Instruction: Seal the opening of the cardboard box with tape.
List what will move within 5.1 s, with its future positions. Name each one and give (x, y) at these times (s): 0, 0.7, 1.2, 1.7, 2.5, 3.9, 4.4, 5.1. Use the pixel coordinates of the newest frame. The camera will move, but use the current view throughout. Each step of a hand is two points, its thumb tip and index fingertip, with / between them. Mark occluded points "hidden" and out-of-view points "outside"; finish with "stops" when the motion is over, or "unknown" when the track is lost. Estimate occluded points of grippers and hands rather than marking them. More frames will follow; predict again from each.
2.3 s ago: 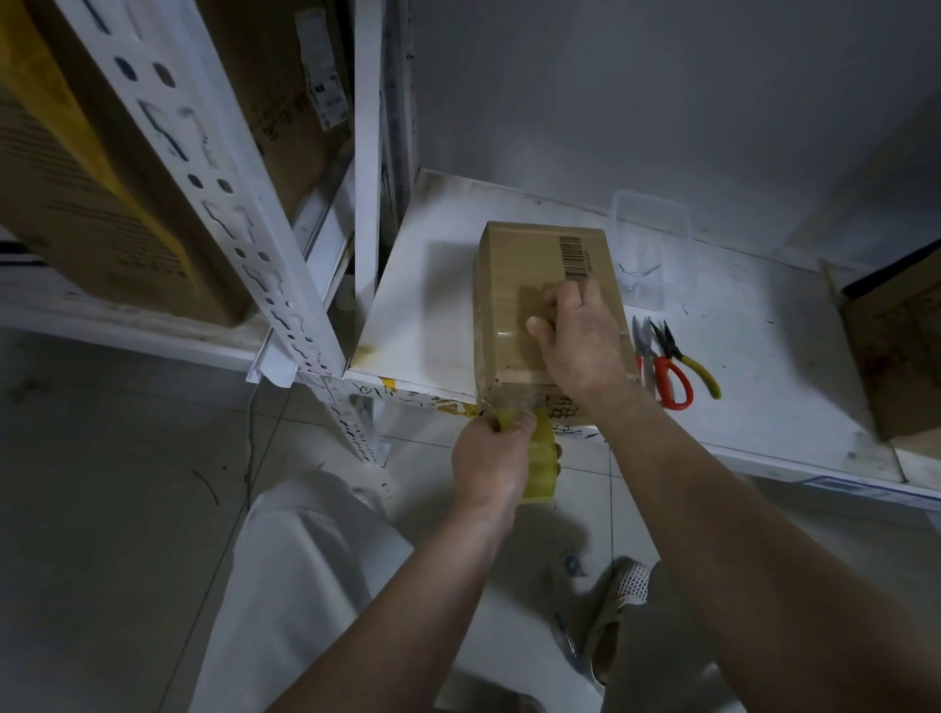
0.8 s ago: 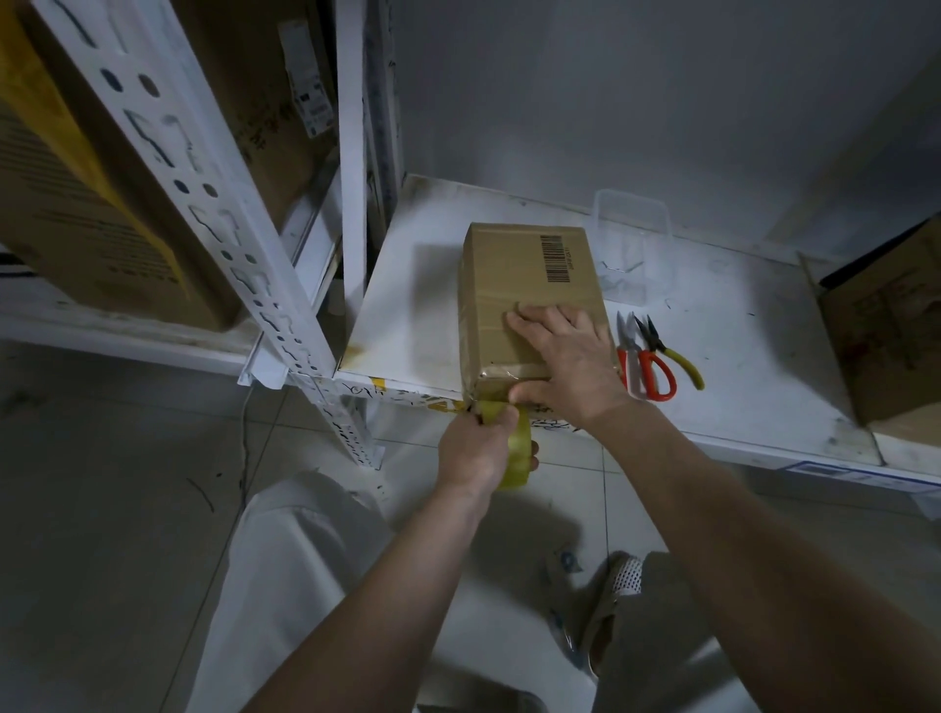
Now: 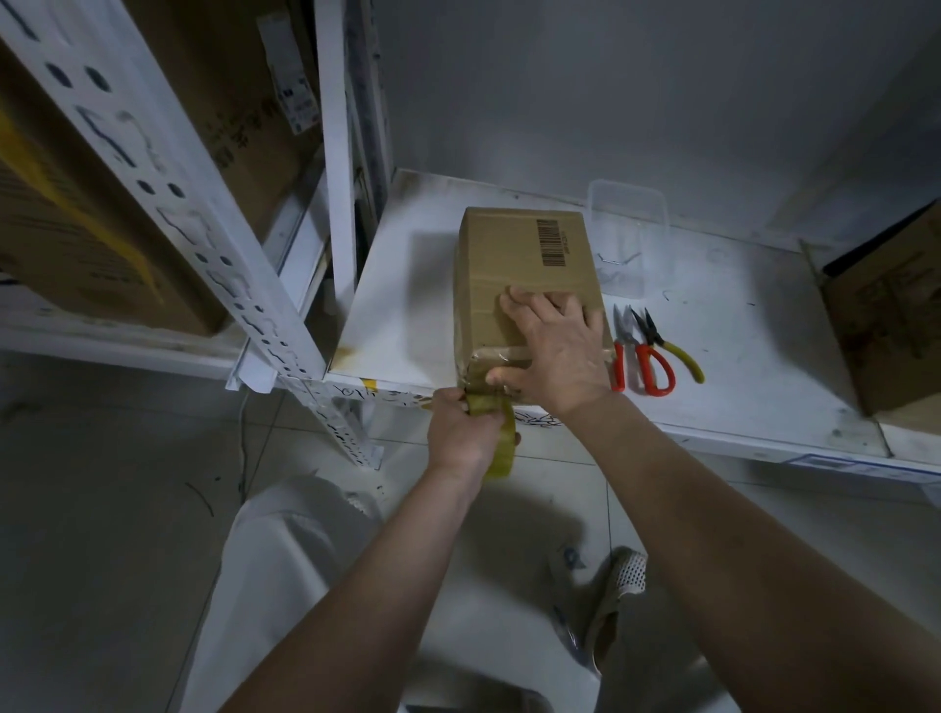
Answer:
yellowish packing tape roll: (496, 435) (505, 442) (507, 441) (491, 446) (484, 452) (472, 466) (475, 442) (483, 438)
red-handled scissors: (640, 357) (624, 345) (652, 312) (631, 396) (572, 413) (628, 386) (632, 379) (632, 379)
left hand: (501, 415)/(482, 395) (507, 416)/(490, 390) (516, 413)/(498, 389) (490, 398)/(487, 398) (494, 400)/(485, 401) (464, 414)/(469, 413) (470, 407)/(474, 416) (477, 409)/(480, 414)
right hand: (483, 369)/(502, 286) (619, 355)/(661, 356) (636, 326)/(652, 313) (609, 408)/(618, 417) (549, 421)/(561, 427) (612, 387)/(650, 403) (484, 375)/(525, 310) (496, 383)/(520, 323)

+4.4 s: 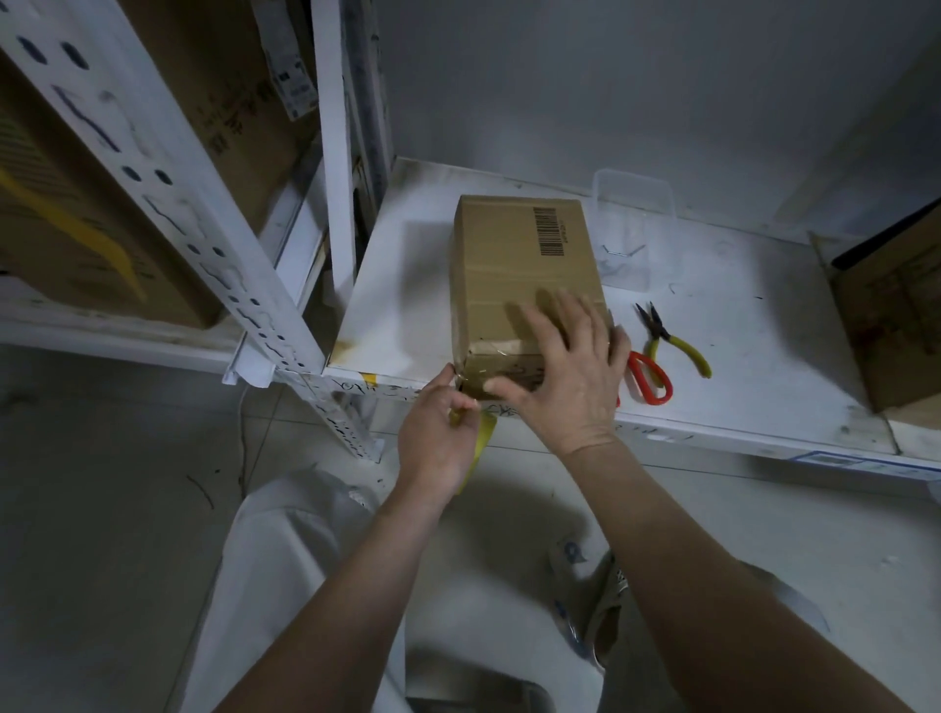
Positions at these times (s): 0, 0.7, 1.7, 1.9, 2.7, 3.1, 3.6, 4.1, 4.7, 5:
yellowish packing tape roll: (479, 438) (487, 435) (446, 432) (444, 437) (455, 416) (444, 432) (447, 443) (456, 429) stops
left hand: (474, 403)/(479, 412) (481, 404)/(485, 410) (447, 379)/(453, 388) (451, 380)/(452, 388) (466, 386)/(441, 394) (453, 387)/(463, 402) (452, 399)/(466, 404) (464, 385)/(476, 385) (469, 392)/(479, 392) (471, 392)/(478, 395)
right hand: (489, 370)/(532, 303) (501, 378)/(526, 317) (568, 330)/(542, 314) (444, 377)/(438, 362) (450, 351)/(457, 358) (457, 319)/(465, 333) (453, 295)/(457, 305) (438, 294)/(455, 312) (438, 310)/(466, 260) (428, 305)/(469, 271)

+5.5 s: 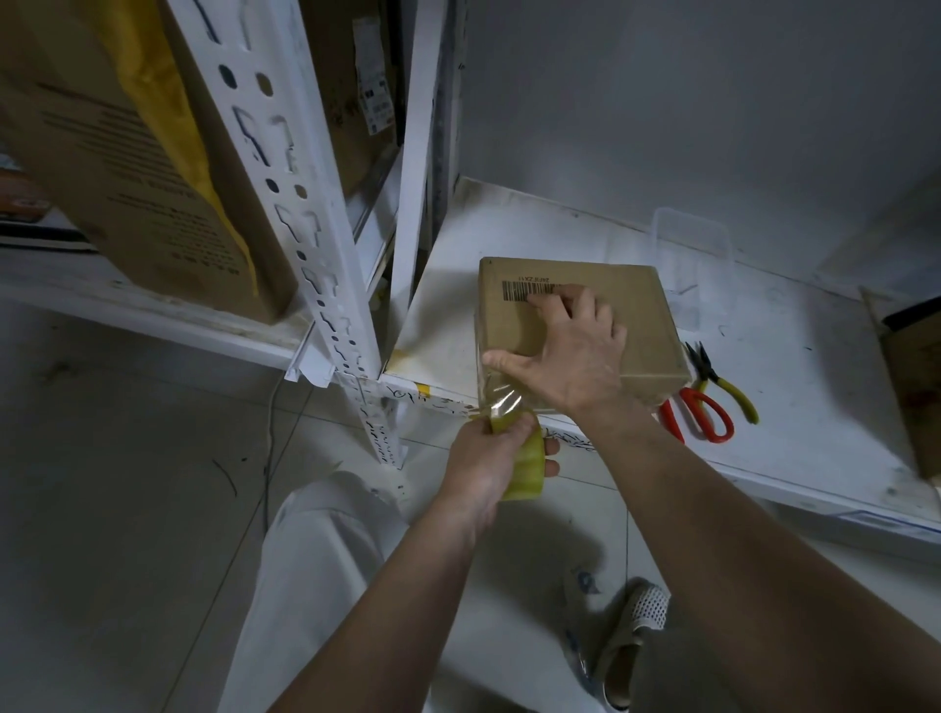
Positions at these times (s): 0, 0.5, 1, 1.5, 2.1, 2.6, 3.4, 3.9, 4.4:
yellowish packing tape roll: (522, 457) (518, 456) (515, 453) (513, 456) (525, 456) (526, 464) (516, 497) (518, 479) (509, 471)
red-handled scissors: (695, 412) (695, 412) (695, 412) (695, 412) (689, 408) (719, 390) (513, 352) (635, 408) (609, 420)
left hand: (533, 409)/(540, 419) (523, 413)/(536, 422) (519, 408)/(517, 422) (520, 418)/(532, 426) (526, 414)/(498, 406) (522, 414)/(504, 412) (523, 451)/(520, 452) (531, 430)/(530, 421) (514, 411)/(512, 416)
right hand: (483, 349)/(531, 292) (491, 385)/(521, 301) (490, 396)/(526, 301) (505, 395)/(526, 295) (668, 415)/(700, 401) (692, 385)/(707, 400) (512, 375)/(527, 325) (605, 429)/(610, 418) (593, 439)/(608, 439)

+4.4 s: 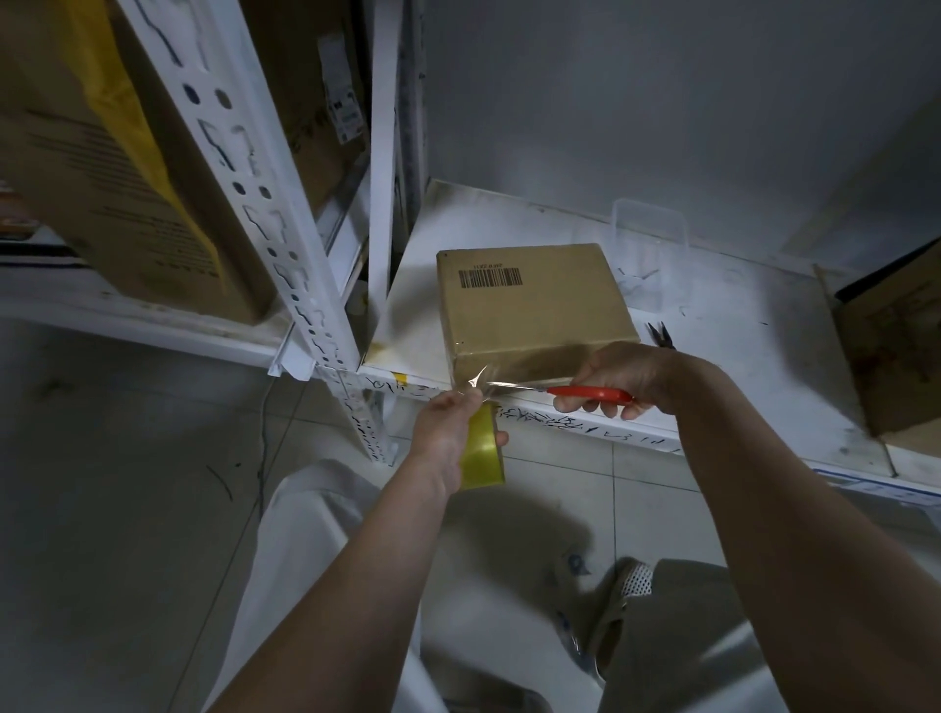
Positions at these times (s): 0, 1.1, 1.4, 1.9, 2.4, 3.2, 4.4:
yellowish packing tape roll: (479, 445) (477, 450) (463, 470) (488, 473) (397, 379) (411, 375) (520, 475)
red-handled scissors: (566, 391) (545, 384) (572, 409) (632, 384) stops
left hand: (482, 390)/(481, 396) (492, 395)/(488, 404) (487, 420)/(480, 424) (488, 446)/(489, 430) (456, 381)/(397, 342) (453, 376)/(417, 334) (535, 426)/(544, 434)
right hand: (552, 409)/(568, 410) (539, 398)/(551, 396) (564, 439)/(581, 414) (630, 382)/(659, 392) (473, 378)/(508, 313) (488, 379)/(514, 311) (530, 426)/(531, 420)

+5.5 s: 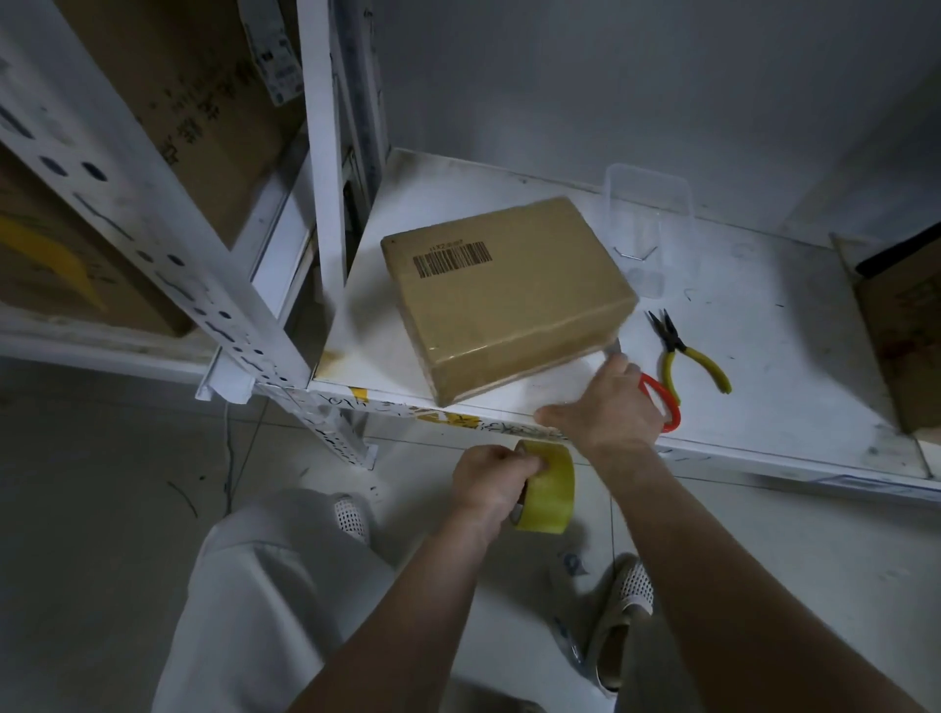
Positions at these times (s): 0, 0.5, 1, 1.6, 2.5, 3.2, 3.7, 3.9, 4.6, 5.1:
yellowish packing tape roll: (544, 487) (534, 482) (534, 482) (534, 482) (540, 482) (560, 478) (550, 473) (547, 481) (598, 424) (592, 430)
left hand: (549, 459)/(535, 475) (443, 434)/(447, 416) (421, 368)/(401, 290) (407, 334)/(396, 270) (510, 427)/(514, 462) (559, 415)/(551, 430) (557, 399)/(561, 411) (555, 406)/(564, 423) (618, 380)/(586, 350) (616, 373)/(608, 375)
right hand: (544, 404)/(603, 373) (612, 341)/(645, 303) (628, 283)/(624, 259) (620, 295)/(622, 270) (600, 415)/(591, 426) (583, 426)/(576, 439) (626, 365)/(555, 398) (563, 395)/(565, 394) (605, 309)/(623, 311) (587, 288)/(595, 283)

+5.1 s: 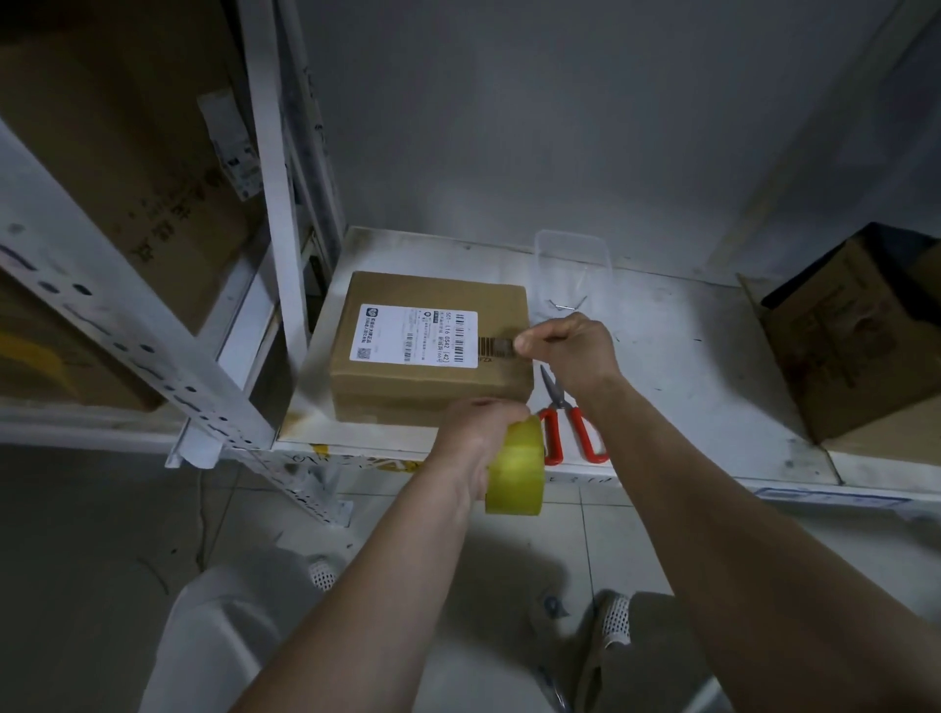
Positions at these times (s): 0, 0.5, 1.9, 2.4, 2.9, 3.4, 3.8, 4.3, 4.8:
yellowish packing tape roll: (515, 466) (510, 461) (499, 473) (514, 481) (503, 490) (511, 483) (503, 479) (490, 484) (484, 496)
red-handled scissors: (568, 422) (568, 422) (568, 422) (568, 422) (568, 422) (568, 422) (565, 419) (581, 389) (621, 477)
left hand: (537, 415)/(532, 417) (533, 414)/(529, 412) (522, 431)/(522, 421) (546, 445)/(523, 432) (535, 439)/(528, 439) (529, 448)/(523, 433) (522, 453)/(501, 431) (512, 454)/(495, 436) (497, 444)/(495, 443)
right hand: (510, 343)/(514, 339) (508, 351)/(512, 346) (474, 382)/(509, 358) (482, 403)/(484, 351) (481, 411)/(486, 345) (511, 418)/(488, 347) (548, 431)/(590, 427) (569, 411)/(576, 398) (593, 487)/(594, 485)

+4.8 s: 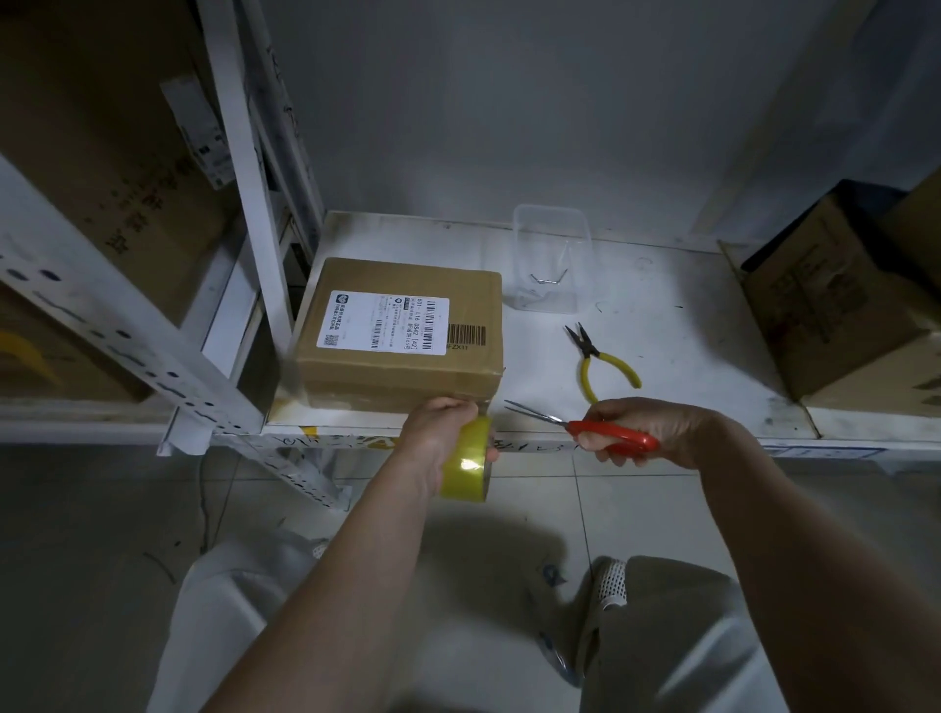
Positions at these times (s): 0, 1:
red-handled scissors: (591, 429) (538, 411)
right hand: (575, 449)/(576, 448) (525, 423)/(537, 423)

